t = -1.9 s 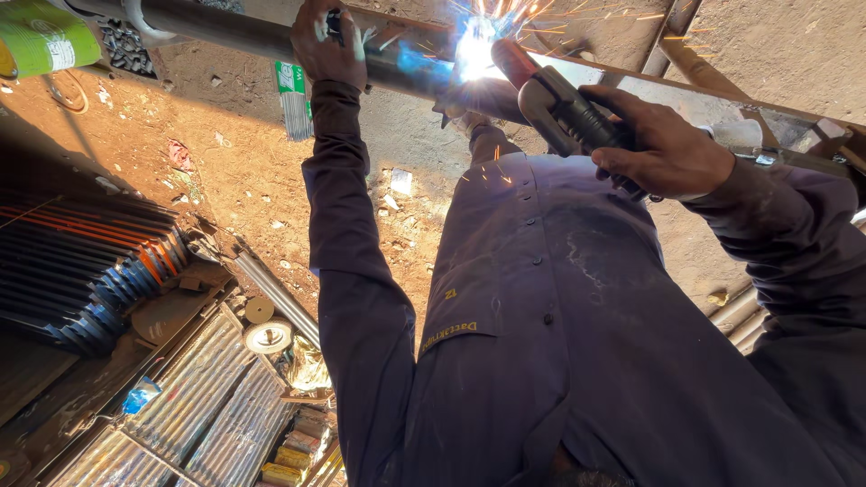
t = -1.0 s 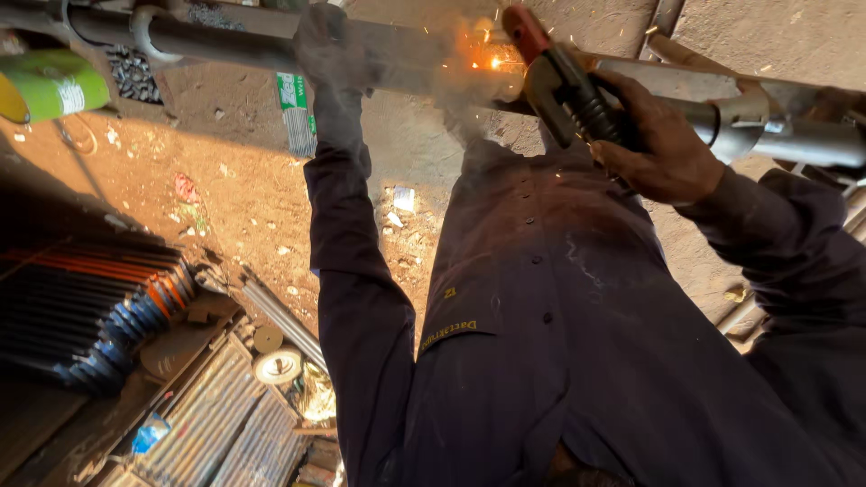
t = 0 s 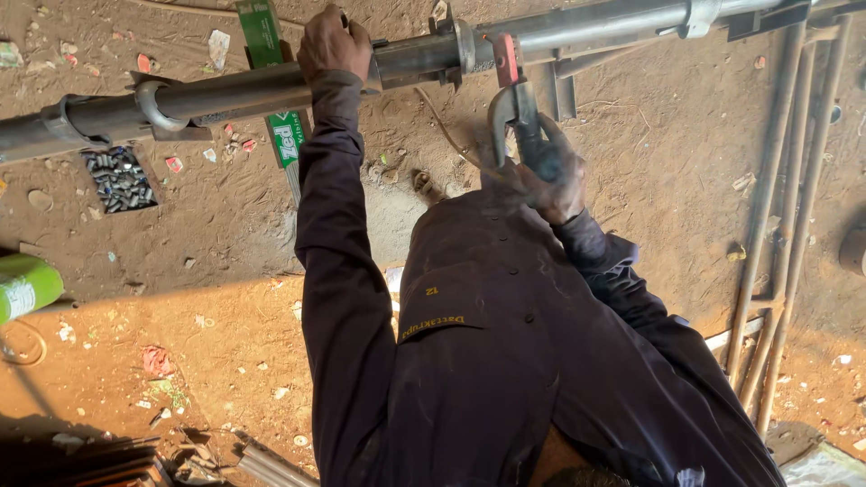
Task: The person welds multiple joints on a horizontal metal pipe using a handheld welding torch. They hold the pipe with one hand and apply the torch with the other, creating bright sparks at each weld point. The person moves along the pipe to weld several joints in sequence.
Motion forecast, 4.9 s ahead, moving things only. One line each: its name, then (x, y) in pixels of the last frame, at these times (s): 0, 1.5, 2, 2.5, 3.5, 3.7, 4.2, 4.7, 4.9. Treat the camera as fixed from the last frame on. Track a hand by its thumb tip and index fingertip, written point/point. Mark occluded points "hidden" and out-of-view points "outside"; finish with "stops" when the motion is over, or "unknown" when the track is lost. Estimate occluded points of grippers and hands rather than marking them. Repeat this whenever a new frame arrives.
red-tipped welding electrode holder: (521, 111) (509, 123) (502, 128) (495, 130) (481, 140) (517, 151) (560, 215) (531, 223) (525, 221)
short welding electrode stub: hidden hidden hidden hidden hidden (503, 73) (573, 156) (519, 172) (507, 175)
left hand: (350, 16)/(340, 21) (362, 28)/(345, 20) (354, 36)/(339, 27) (350, 37)/(335, 33) (327, 38)/(309, 32) (325, 30)/(308, 28) (364, 124)/(333, 68) (314, 174)/(272, 159) (305, 214)/(281, 203)
right hand: (517, 168)/(545, 116) (512, 174)/(531, 125) (504, 184)/(523, 130) (498, 183)/(516, 130) (484, 183)/(501, 134) (507, 202)/(525, 160) (572, 235)/(558, 224) (546, 232)/(527, 231) (536, 230)/(532, 222)

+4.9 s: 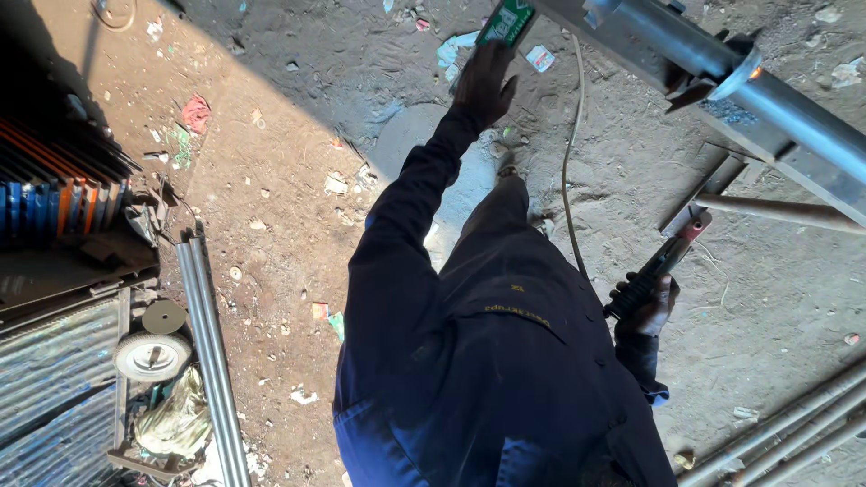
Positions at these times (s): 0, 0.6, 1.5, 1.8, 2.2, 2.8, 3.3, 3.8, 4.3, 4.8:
red-tipped welding electrode holder: (660, 264) (601, 186) (542, 179) (542, 176) (533, 163) (531, 160) (539, 160) (584, 178) (600, 160) (630, 100)
small metal pin: hidden hidden hidden hidden hidden hidden outside (634, 0) outside outside
short welding electrode stub: (691, 212) (633, 134) (572, 133) (571, 131) (562, 123) (560, 122) (569, 119) (616, 132) (630, 101) (648, 27)
left hand: (519, 70)/(519, 37) outside outside outside outside outside outside (619, 6)/(623, 1) (616, 2)/outside outside
right hand: (669, 279)/(660, 271) (611, 186)/(606, 192) (545, 185)/(546, 186) (541, 184)/(543, 187) (519, 175)/(529, 183) (515, 170)/(526, 179) (520, 172)/(538, 181) (554, 198)/(585, 199) (558, 188)/(606, 182) (580, 138)/(647, 119)

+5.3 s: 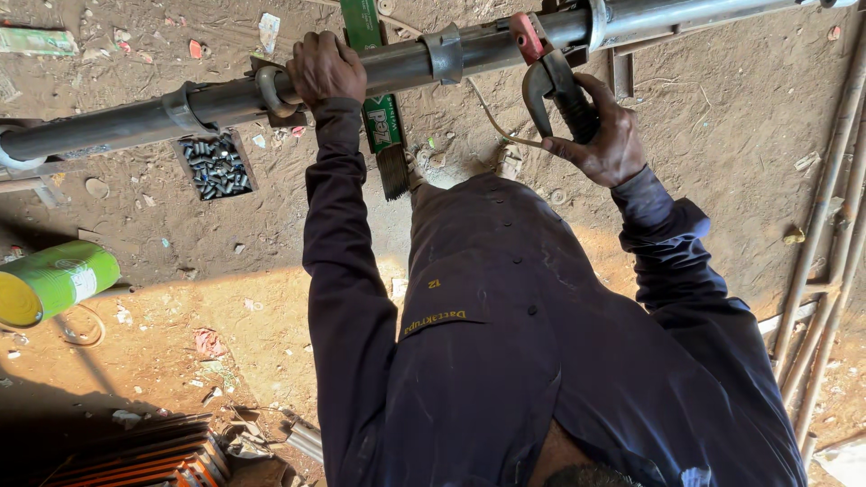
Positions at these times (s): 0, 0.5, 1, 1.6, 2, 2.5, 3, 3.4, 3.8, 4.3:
red-tipped welding electrode holder: (552, 81) (553, 79) (563, 74) (558, 71) (556, 69) (553, 67) (587, 111) (565, 179) (559, 208) (584, 206)
left hand: (338, 41)/(334, 46) (341, 42)/(335, 44) (344, 32)/(333, 32) (344, 35)/(335, 37) (341, 35)/(335, 40) (341, 32)/(335, 36) (344, 34)/(338, 39) (349, 37)/(343, 42) (380, 142)/(372, 131) (392, 171)/(384, 174)
right hand: (540, 144)/(574, 76) (542, 140)/(575, 73) (547, 141)/(586, 67) (542, 137)/(580, 66) (544, 135)/(581, 62) (544, 136)/(580, 62) (566, 166)/(609, 121) (545, 215)/(579, 190) (546, 236)/(571, 219) (573, 234)/(579, 220)

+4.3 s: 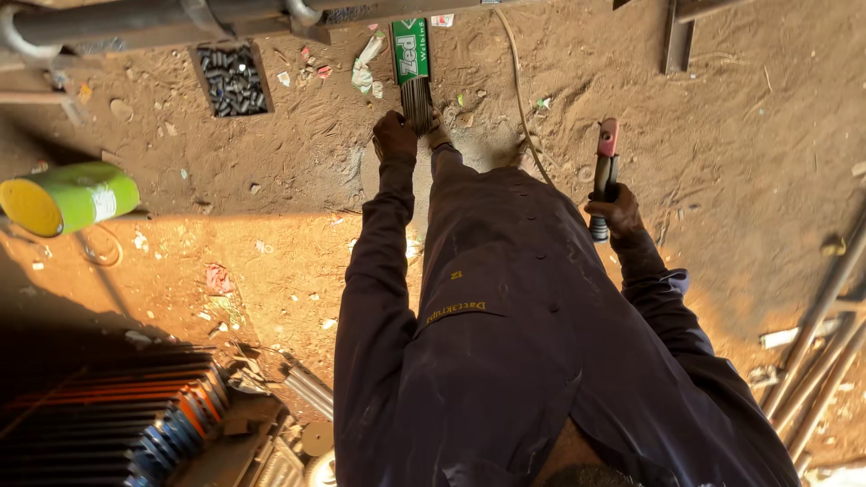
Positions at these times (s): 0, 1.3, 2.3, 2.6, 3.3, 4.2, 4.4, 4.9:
red-tipped welding electrode holder: (605, 176) (620, 173) (631, 160) (613, 159) (610, 191) (596, 178) (609, 198) (704, 247)
long welding electrode rod: hidden hidden hidden hidden (556, 118) (549, 99) (553, 78) (671, 75)
left hand: (410, 118)/(402, 121) (528, 154)/(531, 157) (571, 89)/(563, 89) (568, 128)/(561, 139) (548, 121)/(569, 111) (532, 117)/(561, 98) (466, 43)/(467, 15) outside
right hand: (588, 204)/(597, 191) (605, 195)/(620, 179) (610, 177)/(626, 179) (598, 178)/(619, 177) (591, 214)/(597, 195) (577, 222)/(609, 170) (579, 245)/(629, 181) (645, 285)/(743, 222)

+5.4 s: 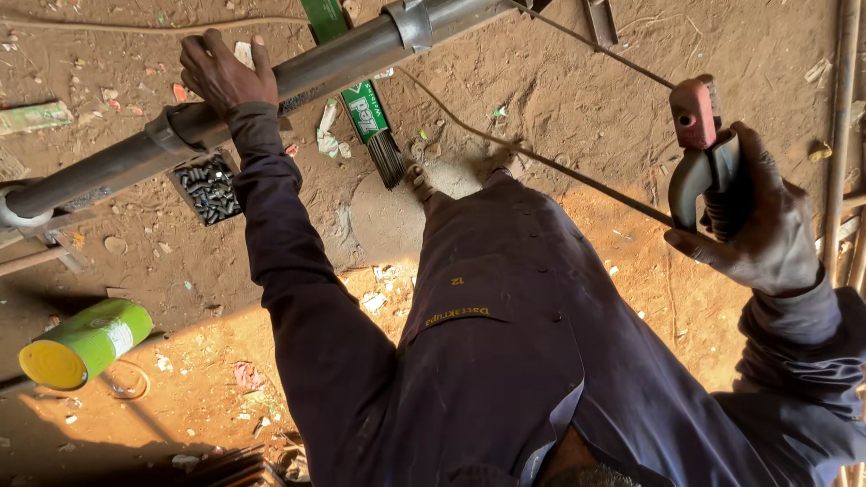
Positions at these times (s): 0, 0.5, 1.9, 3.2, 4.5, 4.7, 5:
red-tipped welding electrode holder: (706, 169) (709, 154) (703, 165) (499, 269) (387, 208) stops
long welding electrode rod: (595, 46) (592, 38) (648, 30) (526, 113) (423, 96) (420, 96) (427, 104)
left hand: (255, 36)/(218, 37) (253, 40)/(220, 44) (260, 37)/(228, 43) (285, 24)/(250, 19) (310, 57)/(289, 54) stops
right hand: (667, 231)/(747, 126) (673, 219)/(746, 108) (672, 220)/(736, 140) (479, 296)/(485, 269) (362, 235)/(380, 226) stops

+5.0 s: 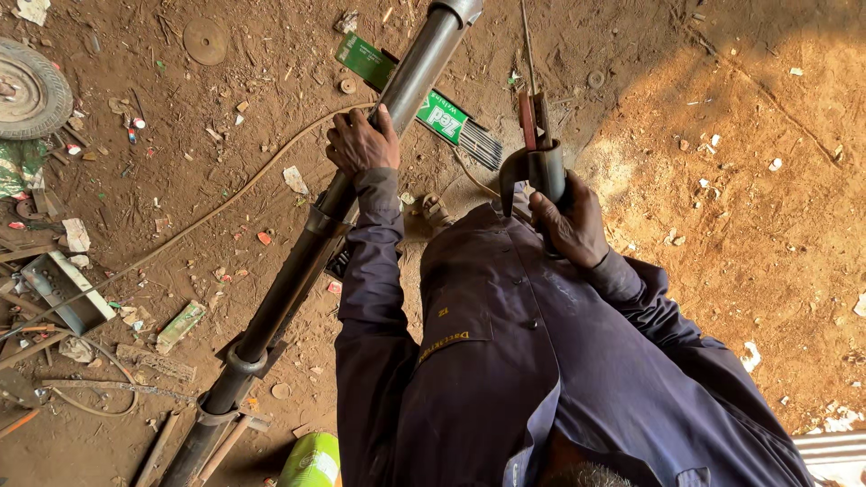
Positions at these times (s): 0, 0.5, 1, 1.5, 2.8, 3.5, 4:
long welding electrode rod: (526, 41) (520, 41) (512, 43) (509, 45) (510, 48) (506, 53) (512, 49)
right hand: (533, 196)/(538, 186) (530, 196)/(532, 182) (526, 194)/(529, 190) (523, 194)/(528, 188) (523, 192)/(525, 168) (523, 195)/(510, 169) (527, 189)/(528, 184)

